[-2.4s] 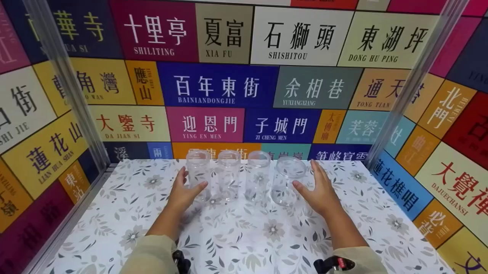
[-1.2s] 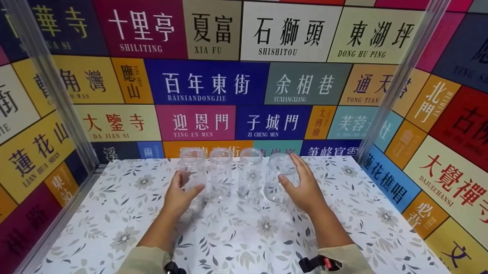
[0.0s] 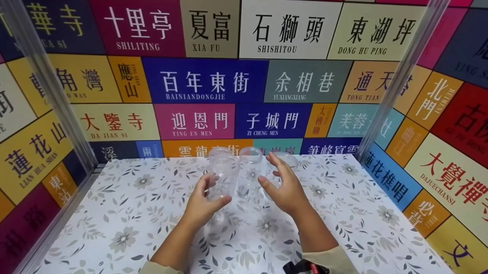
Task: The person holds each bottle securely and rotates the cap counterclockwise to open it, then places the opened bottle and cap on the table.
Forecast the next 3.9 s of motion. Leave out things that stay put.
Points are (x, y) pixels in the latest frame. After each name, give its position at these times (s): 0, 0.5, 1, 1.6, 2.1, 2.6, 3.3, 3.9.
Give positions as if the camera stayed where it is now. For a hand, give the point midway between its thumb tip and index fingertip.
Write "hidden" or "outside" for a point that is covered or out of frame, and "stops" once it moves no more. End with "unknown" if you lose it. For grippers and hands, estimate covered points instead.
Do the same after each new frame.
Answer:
clear plastic bottle: (220, 183) (235, 192) stops
clear plastic screw cap: (226, 163) (245, 173) (250, 178) stops
left hand: (228, 181) (240, 188) (244, 191) stops
right hand: (269, 160) (261, 166) (253, 174) stops

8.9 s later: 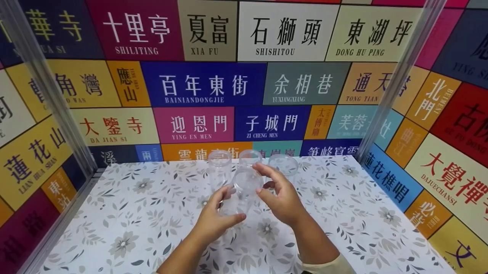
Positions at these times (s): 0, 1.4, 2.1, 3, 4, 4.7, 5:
right hand: (261, 173) (259, 178) (256, 181) (260, 175) (258, 176) (254, 180) (254, 180)

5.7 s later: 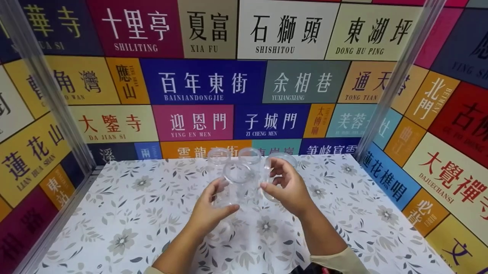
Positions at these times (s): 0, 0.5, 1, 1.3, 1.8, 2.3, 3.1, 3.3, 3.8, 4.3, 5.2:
clear plastic bottle: (230, 187) (203, 176) (193, 171) (190, 169) (191, 168) (193, 169) stops
clear plastic screw cap: (268, 174) (290, 164) (311, 163) (319, 169) (307, 181) (303, 183) (302, 183) (301, 184) (301, 184) (301, 184) hidden
left hand: (235, 187) (209, 172) (198, 167) (194, 165) (194, 164) (197, 163) (197, 163) (194, 161) (198, 167) (217, 175) (224, 176)
right hand: (270, 168) (293, 159) (314, 158) (319, 161) (311, 173) (307, 178) (306, 179) (308, 177) (310, 167) (310, 162) (292, 162)

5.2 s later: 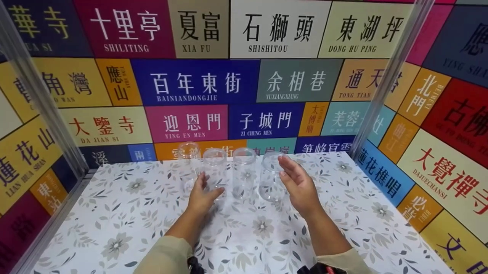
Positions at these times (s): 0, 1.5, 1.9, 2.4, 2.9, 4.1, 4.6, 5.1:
clear plastic bottle: (215, 177) (230, 192) (236, 198) (241, 202) (242, 203) stops
clear plastic screw cap: (213, 155) (231, 166) (241, 175) (250, 178) (254, 178) (255, 178) stops
left hand: (219, 177) (236, 189) (241, 195) (247, 198) (248, 197) (251, 199) stops
right hand: (286, 161) (274, 168) (271, 173) (267, 175) (266, 175) (266, 174) (266, 174) (270, 172)

